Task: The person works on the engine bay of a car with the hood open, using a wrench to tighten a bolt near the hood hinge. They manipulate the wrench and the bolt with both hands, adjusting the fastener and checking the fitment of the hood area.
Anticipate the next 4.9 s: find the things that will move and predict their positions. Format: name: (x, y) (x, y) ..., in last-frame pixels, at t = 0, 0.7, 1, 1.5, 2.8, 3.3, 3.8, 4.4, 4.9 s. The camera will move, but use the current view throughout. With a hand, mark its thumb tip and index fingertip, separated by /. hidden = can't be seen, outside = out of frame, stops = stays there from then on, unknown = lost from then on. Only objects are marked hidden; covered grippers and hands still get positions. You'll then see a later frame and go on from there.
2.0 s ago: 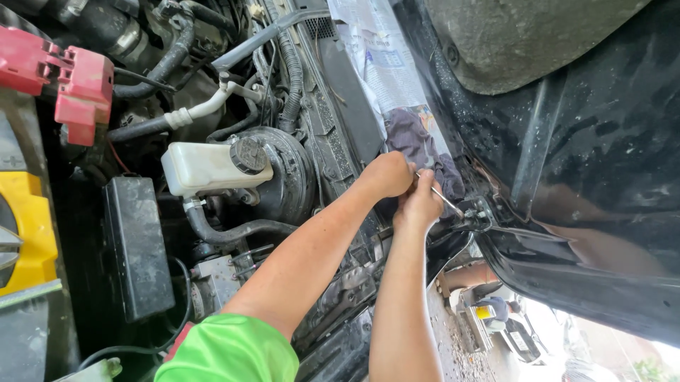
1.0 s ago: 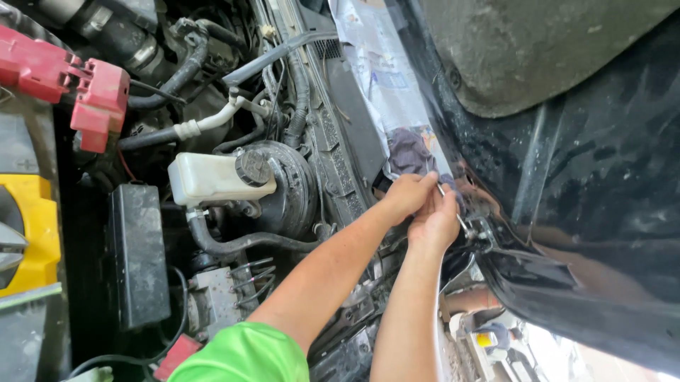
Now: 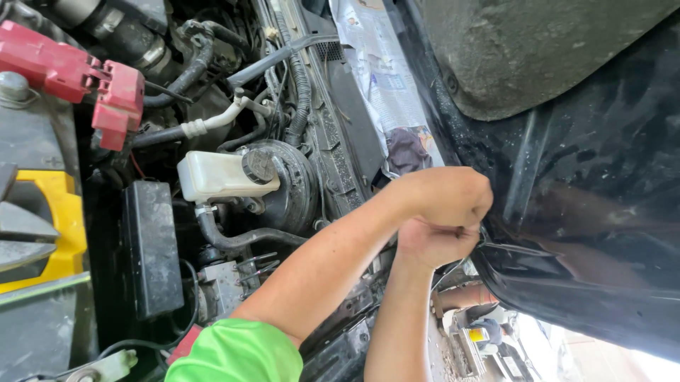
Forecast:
silver metal wrench: (467, 226) (456, 207) (455, 207) (465, 198) (456, 212) (461, 204) (456, 209) stops
hood hinge bolt: hidden (484, 228) (476, 234) (476, 232) (481, 235) (481, 235) (474, 240) (478, 236) (481, 233)
left hand: (470, 220)/(470, 220) (430, 183)/(422, 181) (440, 174)/(434, 193) (460, 173)/(455, 177) (436, 190)/(420, 187) (434, 177)/(419, 192) (443, 169)/(438, 191) (458, 258)/(456, 239) (431, 184)/(418, 177)
right hand: (468, 215)/(468, 210) (444, 187)/(442, 182) (452, 187)/(445, 181) (458, 190)/(453, 180) (451, 193)/(440, 189) (462, 187)/(444, 184) (459, 194)/(450, 185) (472, 245)/(462, 249) (452, 186)/(443, 182)

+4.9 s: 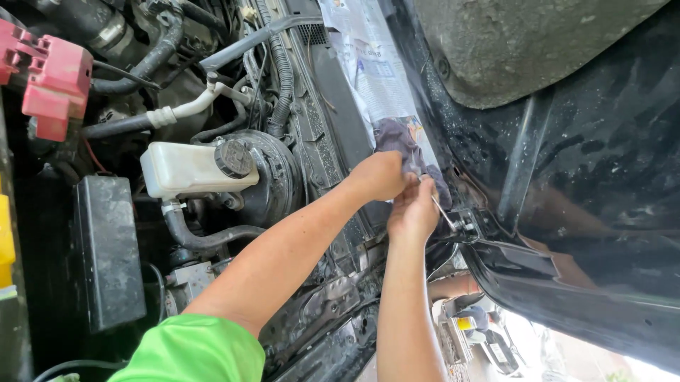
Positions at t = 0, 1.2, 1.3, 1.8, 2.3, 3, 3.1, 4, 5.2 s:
silver metal wrench: (435, 203) (435, 200) (439, 200) (436, 194) (434, 200) (432, 206) (431, 206) (433, 203) (433, 182)
left hand: (409, 179)/(396, 172) (419, 162)/(419, 179) (422, 155)/(420, 170) (438, 183)/(423, 180) (457, 230)/(433, 221) (415, 182)/(394, 190) (414, 180)/(397, 187) (412, 176)/(398, 187) (426, 143)/(421, 164)
right hand: (429, 180)/(420, 176) (433, 183)/(428, 176) (439, 184)/(431, 175) (435, 198)/(434, 186) (455, 224)/(443, 198) (425, 184)/(416, 180) (424, 186)/(416, 182) (420, 182)/(414, 178) (440, 178)/(423, 165)

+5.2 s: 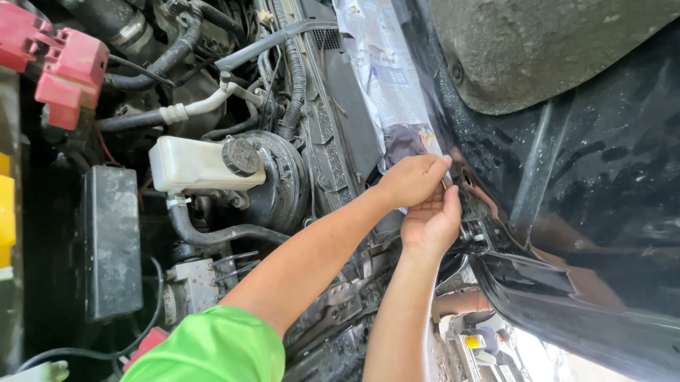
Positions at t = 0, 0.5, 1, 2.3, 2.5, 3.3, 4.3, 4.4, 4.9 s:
silver metal wrench: (452, 193) (457, 205) (445, 200) (376, 170) (402, 178) (386, 193) (377, 201) stops
hood hinge bolt: (467, 236) hidden hidden (489, 240) (489, 240) (501, 254) (507, 259) stops
left hand: (446, 155)/(440, 175) (455, 180)/(442, 195) (392, 156)/(385, 172) (389, 144)/(395, 166) (402, 158)/(399, 181) (430, 168)/(423, 192) (424, 180)/(412, 202) stops
right hand: (459, 190)/(442, 176) (452, 206)/(452, 185) (454, 194)/(447, 190) (386, 175)/(408, 161) (399, 179)/(412, 169) (477, 241)/(476, 232) (484, 256)/(479, 250) stops

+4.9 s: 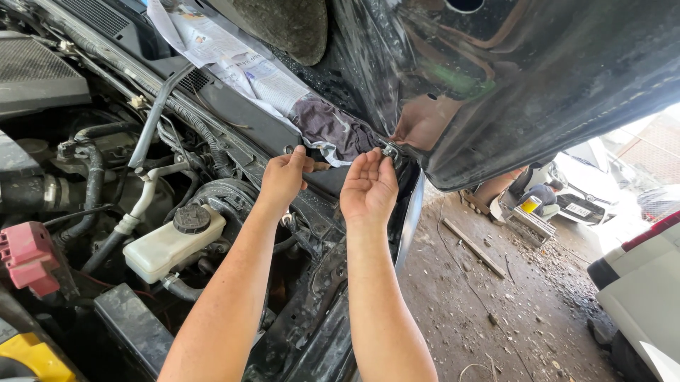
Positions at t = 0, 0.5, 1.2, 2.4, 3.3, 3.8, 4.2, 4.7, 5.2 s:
silver metal wrench: (288, 187) (288, 187) (287, 186) (288, 185) (332, 154) (337, 126) (334, 127) (345, 133) (342, 127)
hood hinge bolt: (388, 153) (387, 153) (385, 148) (388, 147) (379, 148) (374, 148) (372, 145) (381, 145) (384, 141)
left hand: (302, 146)/(313, 165) (303, 146)/(314, 165) (302, 145)/(314, 164) (304, 145)/(314, 167) (322, 141)/(315, 136) (324, 107)/(333, 120) (324, 111)/(332, 120) (349, 133)/(349, 130) (348, 124)/(348, 119)
right hand: (391, 158)/(381, 153) (377, 158)/(373, 148) (367, 162)/(374, 147) (393, 150)/(376, 145) (338, 168)/(338, 167) (323, 233)/(322, 226) (304, 257)/(305, 248) (305, 258)/(302, 248) (304, 262)/(300, 252)

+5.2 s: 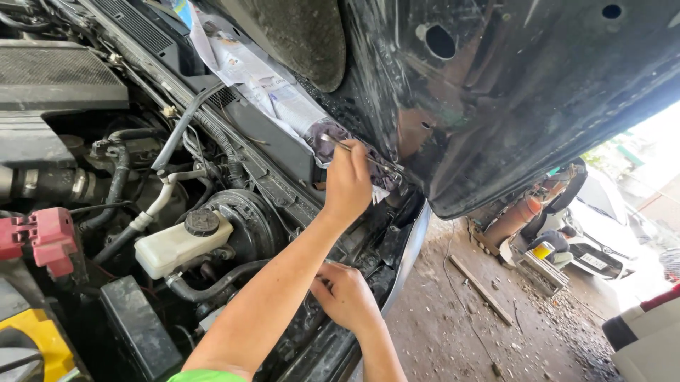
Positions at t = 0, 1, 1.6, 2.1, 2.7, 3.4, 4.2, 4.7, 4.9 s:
silver metal wrench: (361, 156) (365, 155) (365, 155) (365, 155) (368, 158) (423, 202) (372, 156) (375, 164) (398, 186)
left hand: (366, 153)/(367, 149) (363, 147)/(367, 152) (366, 153)/(363, 148) (355, 142)/(364, 151) (368, 152)/(373, 156) (426, 202)/(428, 193) (368, 144)/(374, 153) (371, 156)/(377, 160) (400, 179)/(400, 177)
right hand: (312, 282)/(309, 271) (309, 288)/(310, 280) (316, 291)/(315, 282) (315, 290)/(313, 280) (316, 289)/(315, 279) (333, 285)/(333, 276) (362, 284)/(360, 280) (362, 280)/(361, 279) (356, 280)/(358, 279)

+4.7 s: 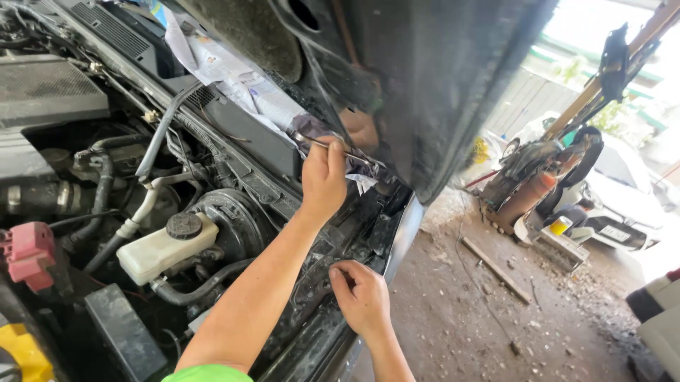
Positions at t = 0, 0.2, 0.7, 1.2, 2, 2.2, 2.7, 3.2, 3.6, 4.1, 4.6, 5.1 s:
silver metal wrench: (339, 152) (361, 173) (333, 143) (339, 144) (334, 151) (341, 145) (345, 150) (378, 176) (325, 141) (351, 148) (344, 146) (348, 154)
left hand: (333, 144)/(341, 148) (361, 166)/(363, 163) (318, 126)/(329, 134) (337, 135)/(348, 144) (328, 139)/(336, 140) (323, 126)/(339, 139) (343, 138)/(352, 147) (384, 175)/(378, 163) (311, 126)/(325, 136) (344, 137)/(351, 153) (312, 122)/(330, 133) (309, 122)/(316, 144)
right hand: (334, 272)/(335, 270) (328, 272)/(331, 270) (330, 273)/(331, 271) (330, 275)/(332, 274) (338, 275)/(340, 274) (338, 275)/(340, 275) (340, 272)/(342, 272) (340, 279)/(342, 278) (340, 277)/(343, 277) (346, 194)/(344, 183) (351, 156)/(353, 156) (357, 164)/(360, 161)

